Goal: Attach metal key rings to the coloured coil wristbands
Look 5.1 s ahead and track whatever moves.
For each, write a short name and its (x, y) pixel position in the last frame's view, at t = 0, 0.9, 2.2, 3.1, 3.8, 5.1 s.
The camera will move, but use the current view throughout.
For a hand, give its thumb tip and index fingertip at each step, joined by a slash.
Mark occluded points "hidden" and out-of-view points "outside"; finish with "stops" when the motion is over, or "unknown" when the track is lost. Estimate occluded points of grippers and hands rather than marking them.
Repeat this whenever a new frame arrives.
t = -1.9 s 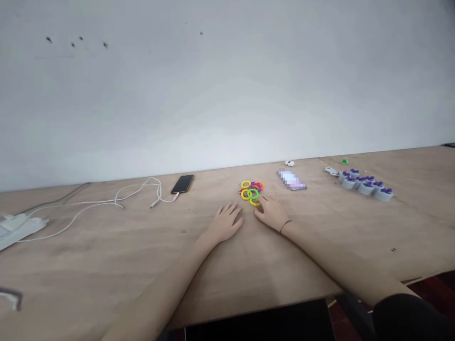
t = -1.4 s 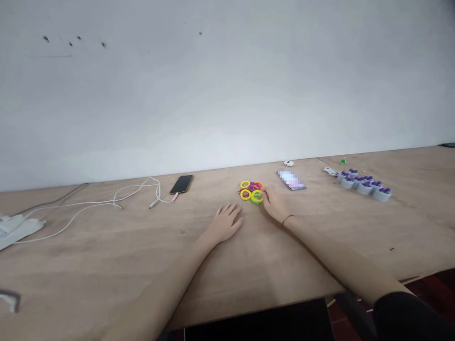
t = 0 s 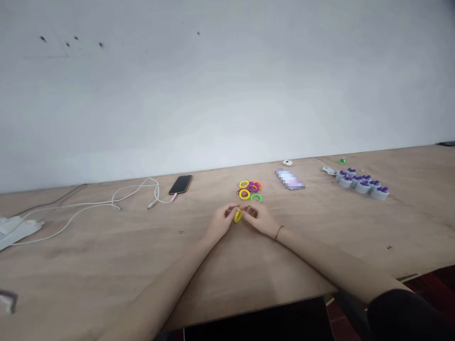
left hand: (238, 209)/(240, 207) (241, 210)/(243, 210) (242, 216)/(245, 215) (243, 211)/(245, 206) (242, 218)/(245, 209) (243, 211)/(244, 206)

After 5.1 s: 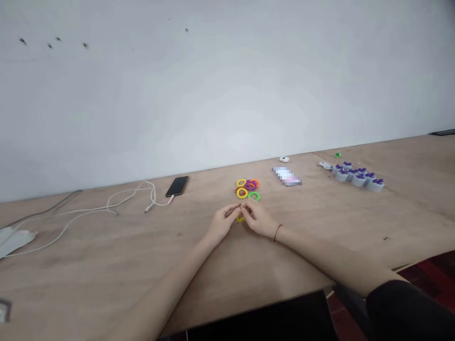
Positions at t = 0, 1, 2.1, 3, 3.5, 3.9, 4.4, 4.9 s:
yellow coil wristband: (241, 219) hidden (249, 209) (247, 210) (243, 216) (245, 217) (245, 217) (249, 208)
left hand: (240, 210)/(242, 205) (238, 211)/(238, 220) (239, 216)/(237, 224) (235, 209)/(238, 214) (239, 210)/(239, 205) (238, 211)/(243, 208) (240, 214)/(242, 212) (243, 213)/(243, 208)
right hand: (243, 210)/(242, 215) (243, 212)/(241, 217) (241, 209)/(241, 214) (240, 213)/(236, 214) (242, 208)/(237, 205) (245, 210)/(240, 211) (246, 211)/(247, 214) (246, 210)/(244, 215)

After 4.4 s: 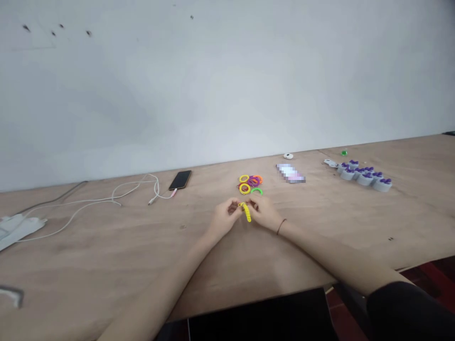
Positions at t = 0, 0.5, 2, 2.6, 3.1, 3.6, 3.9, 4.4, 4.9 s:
yellow coil wristband: (247, 212) (251, 203) (250, 203) (246, 204) (240, 210) (239, 209) (235, 206) (217, 204) (189, 202)
metal key ring: hidden hidden hidden hidden hidden hidden (246, 206) (238, 217) hidden
left hand: (242, 208)/(244, 207) (245, 208)/(245, 203) (247, 211)/(244, 207) (238, 201)/(241, 198) (243, 205)/(245, 201) (240, 202)/(241, 200) (237, 200)/(237, 198) (219, 199)/(221, 194) (197, 204)/(198, 197)
right hand: (248, 206)/(249, 209) (248, 205)/(246, 209) (249, 208)/(247, 206) (250, 201)/(246, 200) (247, 201)/(244, 203) (245, 200)/(247, 202) (245, 205)/(245, 208) (243, 214)/(237, 212) (222, 230)/(221, 210)

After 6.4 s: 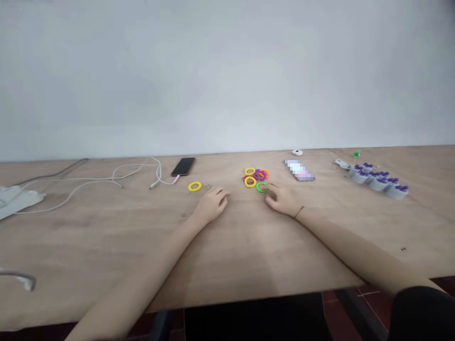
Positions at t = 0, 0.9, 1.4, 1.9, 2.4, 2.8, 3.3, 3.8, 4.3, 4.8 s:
green coil wristband: (262, 188) (254, 195) (254, 198) (254, 198) (251, 197) (254, 196) (258, 194) (257, 200) (264, 210) (259, 205)
left hand: (225, 197)/(232, 195) (250, 202)/(251, 199) (253, 203)/(252, 205) (251, 204)/(251, 208) (246, 203)/(246, 206) (249, 200)/(249, 204) (256, 198)/(255, 202) (250, 201)/(247, 208) (252, 209)/(249, 214) (248, 209)/(246, 213)
right hand: (267, 197)/(258, 191) (255, 205)/(250, 205) (256, 207)/(253, 208) (254, 206)/(256, 208) (252, 206)/(251, 206) (251, 204)/(254, 206) (256, 201)/(259, 205) (260, 193)/(256, 195) (255, 200)/(262, 212) (257, 202)/(253, 205)

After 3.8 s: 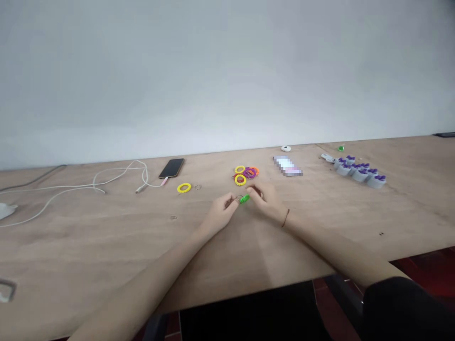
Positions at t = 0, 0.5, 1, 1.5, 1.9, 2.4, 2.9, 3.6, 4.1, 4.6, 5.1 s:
green coil wristband: (245, 199) (252, 209) (247, 204) (250, 205) (247, 202) (240, 198) (249, 202) (251, 208) (251, 209) (252, 199) (249, 195)
left hand: (239, 200)/(237, 208) (242, 208)/(239, 214) (237, 208)/(235, 213) (240, 211)/(239, 214) (237, 205)/(236, 210) (238, 204)/(236, 209) (237, 202)/(237, 205) (241, 202)/(244, 204) (243, 204)/(243, 201) (238, 206)/(241, 202) (241, 201)/(243, 196)
right hand: (249, 192)/(245, 194) (244, 200)/(251, 211) (246, 201)/(242, 204) (245, 199)/(245, 205) (245, 203)/(239, 201) (242, 201)/(243, 203) stops

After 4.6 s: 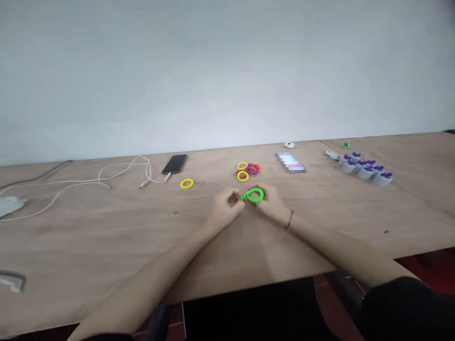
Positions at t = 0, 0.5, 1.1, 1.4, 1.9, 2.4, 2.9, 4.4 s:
green coil wristband: (254, 195) (252, 191) (254, 192) (250, 195) (251, 196) (251, 195) (241, 198) (176, 186)
left hand: (240, 202)/(243, 198) (244, 197)/(245, 192) (246, 201)/(246, 197) (248, 203)/(246, 196) (248, 204)/(247, 200) (247, 202)/(246, 200) (240, 192)/(246, 192) (178, 180)/(180, 183)
right hand: (250, 197)/(248, 195) (248, 197)/(245, 197) (249, 196)/(248, 197) (247, 198)/(247, 198) (249, 199)/(250, 199) (247, 197)/(249, 199) (249, 196)/(247, 197) (218, 193)/(215, 193)

